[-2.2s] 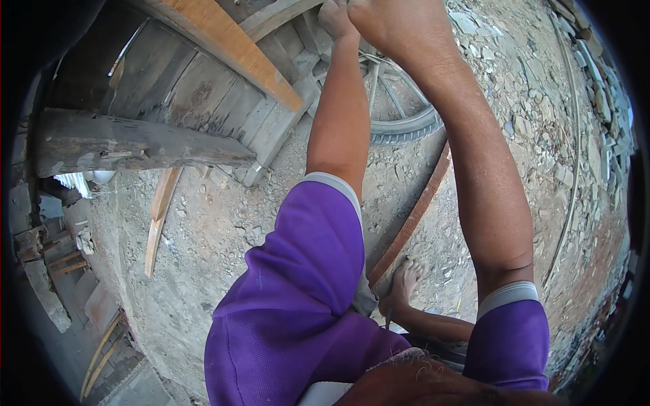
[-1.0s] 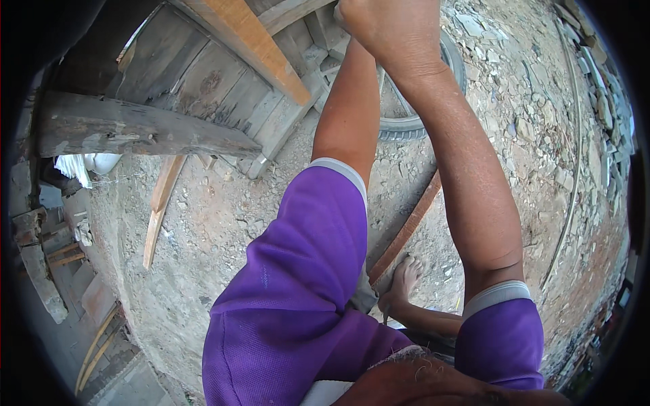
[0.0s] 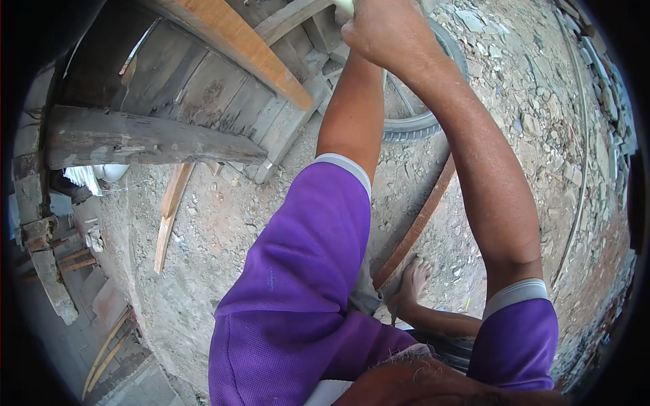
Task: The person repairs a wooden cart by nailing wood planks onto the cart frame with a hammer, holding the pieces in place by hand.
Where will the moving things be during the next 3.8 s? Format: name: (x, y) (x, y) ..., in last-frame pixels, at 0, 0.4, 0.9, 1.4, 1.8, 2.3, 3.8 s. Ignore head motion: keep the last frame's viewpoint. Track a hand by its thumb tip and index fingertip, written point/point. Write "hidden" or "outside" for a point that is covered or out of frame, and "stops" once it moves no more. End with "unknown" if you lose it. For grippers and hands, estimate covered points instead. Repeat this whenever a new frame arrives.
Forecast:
claw hammer with white handle: (345, 5) (347, 7) (349, 8) (311, 5) (366, 8) (426, 34) (348, 39)
left hand: outside/(363, 7) outside/(367, 5) (372, 8)/(375, 17) (361, 6)/(364, 14) outside/(365, 6) outside/(361, 0) (286, 28)/(215, 31)
right hand: (359, 30)/(360, 18) (365, 13)/(368, 2) (355, 21)/(359, 14) (355, 16)/(355, 10) (375, 21)/(377, 13) (432, 80)/(436, 70) (361, 63)/(369, 74)

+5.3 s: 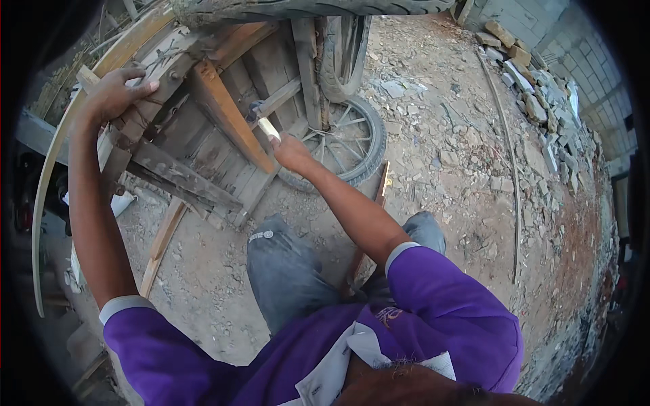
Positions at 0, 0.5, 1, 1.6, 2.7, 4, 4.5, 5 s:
claw hammer with white handle: (267, 127) (278, 101) (283, 108) (305, 73) (264, 108) (273, 99) (273, 120) (272, 113)
left hand: (157, 84)/(146, 72) (165, 74)/(162, 71) (166, 80)/(158, 69) (163, 80)/(152, 72) (165, 81)/(156, 73) (150, 77)/(149, 73) (156, 77)/(153, 72) (150, 78)/(148, 73)
right hand: (274, 138)/(284, 142) (284, 116)/(292, 119) (283, 126)/(292, 136) (288, 94)/(294, 108) (271, 122)/(285, 130) (272, 119)/(285, 126) (275, 129)/(287, 139) (270, 128)/(281, 136)

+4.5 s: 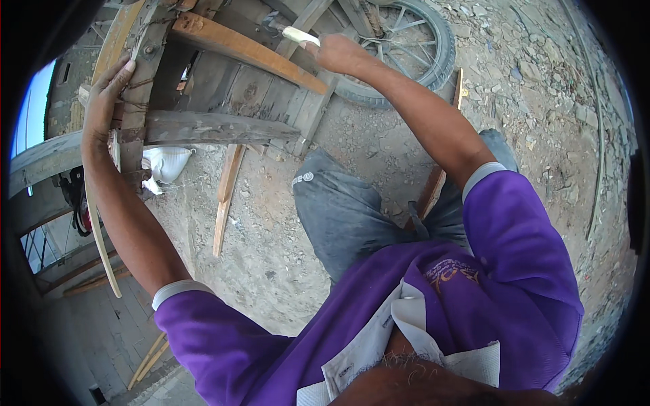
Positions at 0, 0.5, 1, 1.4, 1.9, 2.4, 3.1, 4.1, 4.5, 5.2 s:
claw hammer with white handle: (298, 37) (294, 30) (361, 72) (372, 67) (354, 70) (374, 77) (358, 83) (364, 83) (357, 86) (388, 88)
left hand: (127, 63)/(128, 57) (121, 67)/(124, 61) (134, 67)/(129, 58) (141, 63)/(131, 58) (148, 62)/(136, 53) (149, 56)/(139, 51) (153, 51)/(138, 48) unknown
right hand: (302, 47)/(323, 54) (296, 47)/(315, 52) (345, 91)/(356, 101) (351, 90)/(359, 90) (328, 95)/(333, 96) (345, 99)/(352, 102) (333, 85)/(327, 104) (334, 101)/(333, 107) (330, 104)/(331, 107) (357, 92)/(350, 107)

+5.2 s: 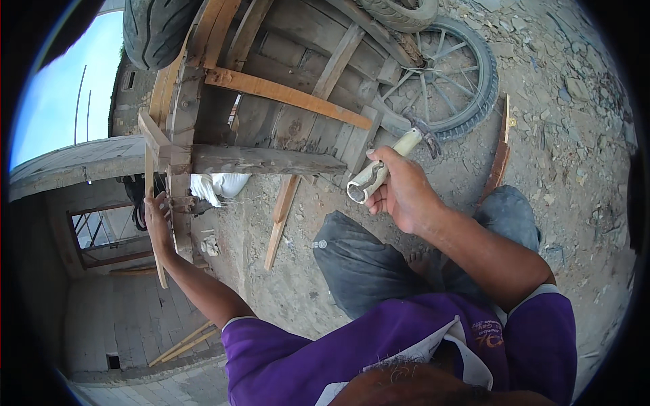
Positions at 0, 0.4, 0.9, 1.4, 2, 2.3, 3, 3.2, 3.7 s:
claw hammer with white handle: (403, 147) (385, 159) (350, 140) (289, 137) (240, 158) (270, 155) (269, 139) (295, 126) (399, 191)
left hand: (149, 195)/(153, 191) (151, 206)/(152, 197) (192, 214)/(163, 192) (189, 219)/(158, 196) stops
right hand: (369, 156)/(365, 170) (358, 173)/(360, 180) (361, 165)/(375, 157) (372, 118)/(380, 104) (349, 112)/(354, 100) (365, 106)/(369, 95) (358, 98)/(363, 86) (374, 107)/(376, 97) (426, 180)/(426, 175)

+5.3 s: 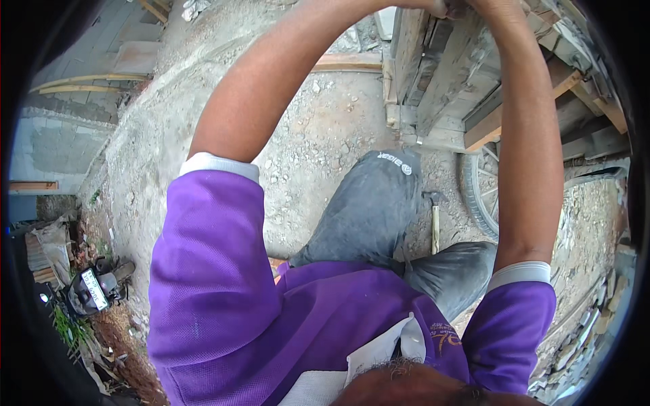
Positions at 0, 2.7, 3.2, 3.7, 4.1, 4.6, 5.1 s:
claw hammer with white handle: (435, 222) (435, 222) (435, 222) (435, 222) (426, 212) (472, 268) (470, 306)
left hand: outside (255, 131)/(255, 127) unknown

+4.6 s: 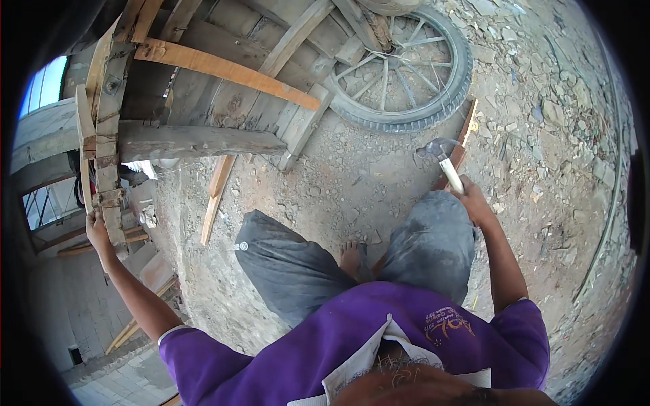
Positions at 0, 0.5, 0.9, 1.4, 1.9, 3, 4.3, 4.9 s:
claw hammer with white handle: (450, 173) (513, 188) (512, 173) (518, 186) (516, 172) (373, 53) (319, 88) (320, 85)
small metal nail: hidden hidden hidden hidden (270, 72) (283, 60) (287, 61) (288, 62)
left hand: (97, 210)/(98, 211) (102, 205)/(103, 204) (91, 207)/(92, 209) (82, 225)/(86, 225) (266, 75)/(264, 69) (281, 62)/(282, 59) stops
right hand: (449, 190)/(455, 184) (510, 199)/(516, 203) (512, 180)/(515, 184) (517, 195)/(523, 198) (515, 179)/(521, 184) (361, 58)/(371, 71) (316, 100)/(322, 109) (316, 97)/(321, 108)

